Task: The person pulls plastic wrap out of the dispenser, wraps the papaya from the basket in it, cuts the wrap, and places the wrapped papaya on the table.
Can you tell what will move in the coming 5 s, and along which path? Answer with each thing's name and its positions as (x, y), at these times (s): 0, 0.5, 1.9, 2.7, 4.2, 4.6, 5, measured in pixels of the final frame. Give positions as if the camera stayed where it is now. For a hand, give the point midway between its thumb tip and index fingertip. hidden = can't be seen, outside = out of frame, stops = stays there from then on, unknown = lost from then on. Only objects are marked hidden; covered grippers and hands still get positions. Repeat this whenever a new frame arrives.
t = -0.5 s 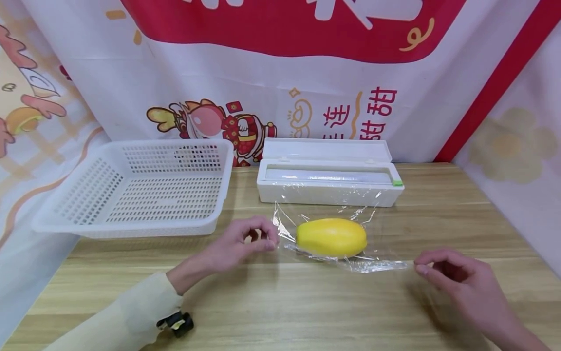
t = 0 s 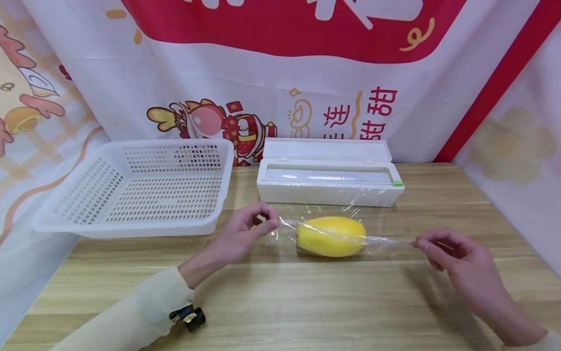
yellow papaya: (331, 236) (331, 233) (329, 224) stops
left hand: (274, 222) (276, 207) (280, 213) (282, 220) (288, 226) (287, 228) (286, 231)
right hand: (412, 241) (404, 225) (380, 221) (380, 226) (368, 239) stops

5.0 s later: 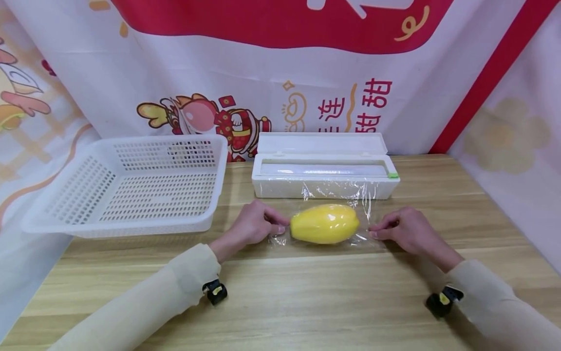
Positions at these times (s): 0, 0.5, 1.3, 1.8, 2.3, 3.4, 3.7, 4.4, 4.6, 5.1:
sheet of clear plastic wrap: (326, 221) (326, 221) (326, 222) (327, 222) (327, 223) (328, 223) (328, 224) (329, 225) (329, 225) (374, 233)
left hand: (282, 226) (279, 230) (280, 229) (281, 227) (280, 227) (279, 225) (279, 221) (289, 208) (302, 213) (328, 210)
right hand: (365, 233) (366, 233) (367, 233) (366, 234) (367, 237) (368, 239) (368, 238) (368, 235) (369, 236) (383, 210)

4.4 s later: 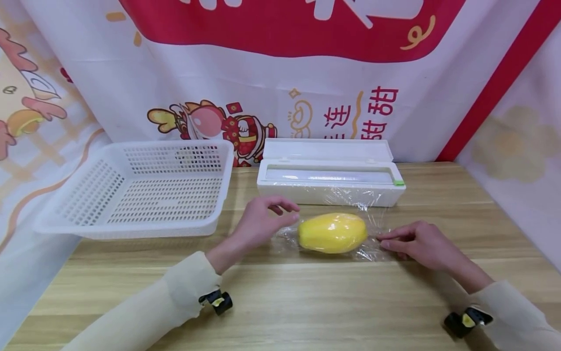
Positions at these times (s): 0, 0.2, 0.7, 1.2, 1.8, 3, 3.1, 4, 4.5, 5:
sheet of clear plastic wrap: (334, 231) (333, 231) (373, 239) stops
left hand: (295, 213) (307, 218) (333, 216) (361, 198) (381, 177) (400, 181) (399, 181) (392, 183) stops
right hand: (373, 241) (374, 242) (389, 216) (397, 184) (391, 181) stops

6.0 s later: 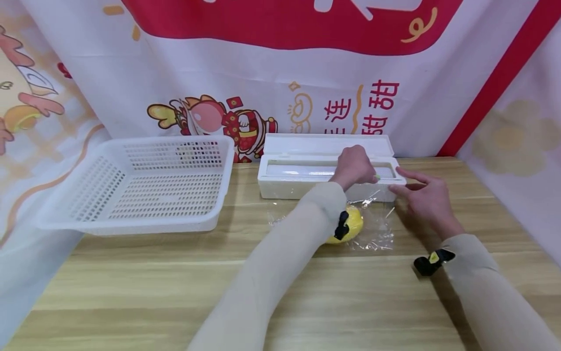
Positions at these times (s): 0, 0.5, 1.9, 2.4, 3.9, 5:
green slide cutter of the dispenser: hidden hidden (290, 175) (276, 175) (268, 174) (264, 173)
left hand: (369, 178) (349, 176) (286, 176) (273, 175) (264, 174) (260, 174)

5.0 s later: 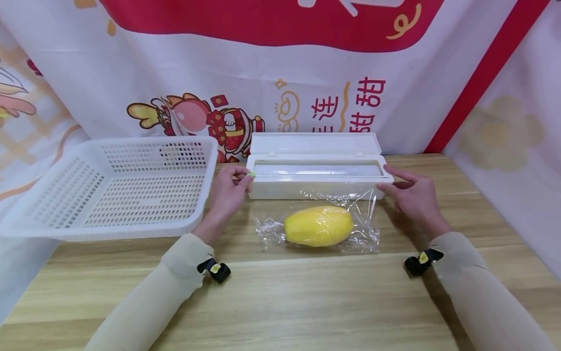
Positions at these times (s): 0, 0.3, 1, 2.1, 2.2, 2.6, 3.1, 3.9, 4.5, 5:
left hand: (247, 175) (246, 174) (249, 187) (254, 184) (255, 184) (254, 184) (251, 188) (251, 199) (255, 214) (259, 224)
right hand: (377, 174) (377, 173) (369, 187) (372, 184) (372, 184) (375, 185) (379, 191) (385, 212) (377, 229) (370, 235)

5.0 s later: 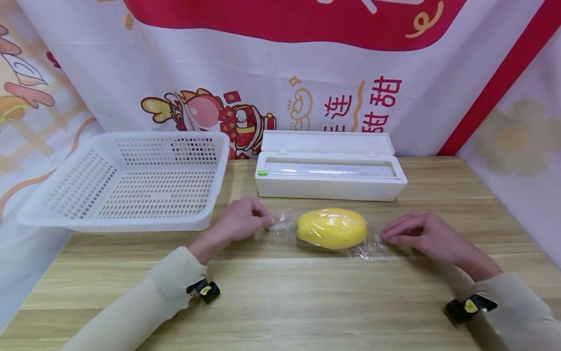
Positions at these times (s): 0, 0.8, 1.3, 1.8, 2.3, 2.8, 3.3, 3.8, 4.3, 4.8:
sheet of clear plastic wrap: (332, 230) (331, 229) (333, 228) (333, 228) (334, 228) (338, 233) (340, 239) (339, 240) (341, 239) (341, 235)
left hand: (268, 223) (261, 207) (272, 197) (296, 209) (312, 226) (319, 225) (323, 224) (317, 230) (315, 235) (327, 235)
right hand: (382, 237) (386, 234) (395, 222) (372, 200) (346, 203) (347, 217) (347, 226) (355, 237) (352, 238) (348, 234)

